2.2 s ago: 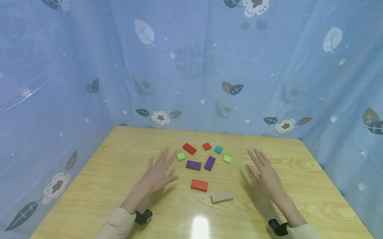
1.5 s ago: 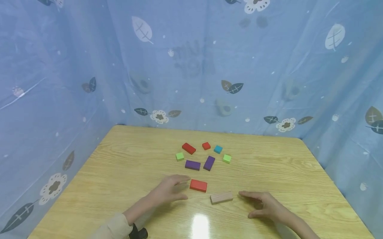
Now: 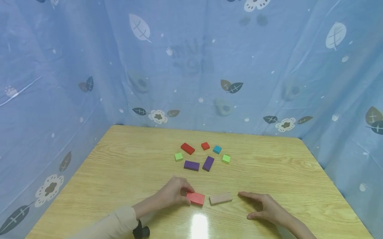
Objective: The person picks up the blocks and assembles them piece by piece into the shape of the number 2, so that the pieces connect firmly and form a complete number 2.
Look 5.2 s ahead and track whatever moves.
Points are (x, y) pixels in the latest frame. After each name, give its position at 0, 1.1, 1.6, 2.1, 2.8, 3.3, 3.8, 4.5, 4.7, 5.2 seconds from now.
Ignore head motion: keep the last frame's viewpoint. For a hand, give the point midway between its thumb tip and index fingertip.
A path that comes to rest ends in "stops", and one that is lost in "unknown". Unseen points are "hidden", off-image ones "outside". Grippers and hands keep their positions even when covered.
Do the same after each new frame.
red rectangular block: (196, 199) (197, 206) stops
plain wooden block: (221, 199) (221, 199) (219, 198) (229, 194) (224, 203) (218, 204) stops
left hand: (194, 200) (195, 208) stops

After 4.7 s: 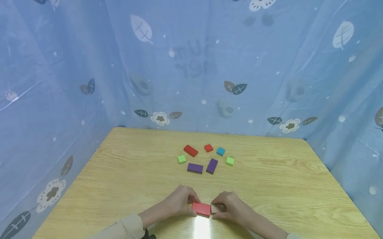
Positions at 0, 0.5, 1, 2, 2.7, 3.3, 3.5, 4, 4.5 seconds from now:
purple rectangular block: (195, 169) (195, 169) (195, 169) (195, 169) (195, 169) (194, 170) (194, 170) (195, 171) (195, 182)
left hand: (200, 212) (200, 213) (200, 212) (199, 167) (193, 170) (195, 170) (195, 170) (195, 171) (196, 182)

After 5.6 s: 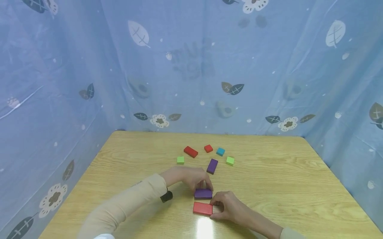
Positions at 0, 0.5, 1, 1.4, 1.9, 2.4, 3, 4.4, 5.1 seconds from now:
purple rectangular block: (212, 166) (212, 166) (212, 166) (212, 166) (212, 166) (212, 166) (212, 166) (213, 164) (221, 173)
left hand: (204, 192) (205, 196) (207, 196) (207, 196) (206, 195) (205, 207) stops
right hand: (211, 214) (211, 214) (211, 214) (211, 215) (212, 214) (211, 214) (213, 205) (214, 166) (222, 173)

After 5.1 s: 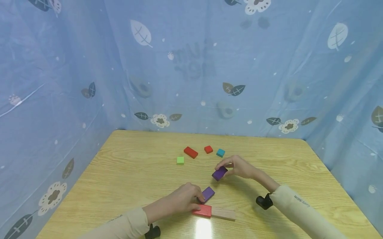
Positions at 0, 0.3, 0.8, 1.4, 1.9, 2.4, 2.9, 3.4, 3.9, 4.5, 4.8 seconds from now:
purple rectangular block: (220, 173) (223, 182) (219, 183) (216, 181) stops
small green square block: (230, 161) (230, 161) (230, 161) (230, 161) (230, 161) (230, 161) (230, 161) (230, 161) (230, 161) (233, 154) (233, 150)
right hand: (221, 174) (223, 182) (219, 185) (216, 182) (215, 182) (216, 182) (231, 157) (236, 159) (234, 164) (236, 156) (236, 152)

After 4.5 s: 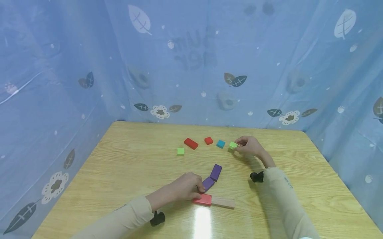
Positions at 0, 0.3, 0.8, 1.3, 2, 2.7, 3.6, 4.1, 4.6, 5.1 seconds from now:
small green square block: (233, 146) (233, 142) (230, 144) (227, 146) (224, 149) (222, 155) (218, 157) (218, 159) stops
right hand: (236, 148) (237, 144) (233, 146) (230, 148) (228, 151) (225, 156) (221, 159) (220, 160) stops

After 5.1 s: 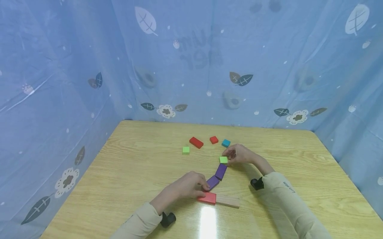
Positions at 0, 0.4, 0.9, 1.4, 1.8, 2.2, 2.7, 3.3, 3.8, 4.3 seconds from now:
small blue square block: (226, 143) (226, 143) (226, 143) (226, 143) (226, 142) (228, 138) (228, 139) (222, 142) (221, 147) (221, 149)
right hand: (226, 162) (232, 142) (234, 135) (230, 143) (229, 143) (232, 140) (232, 140) (226, 144) (224, 148) (225, 150)

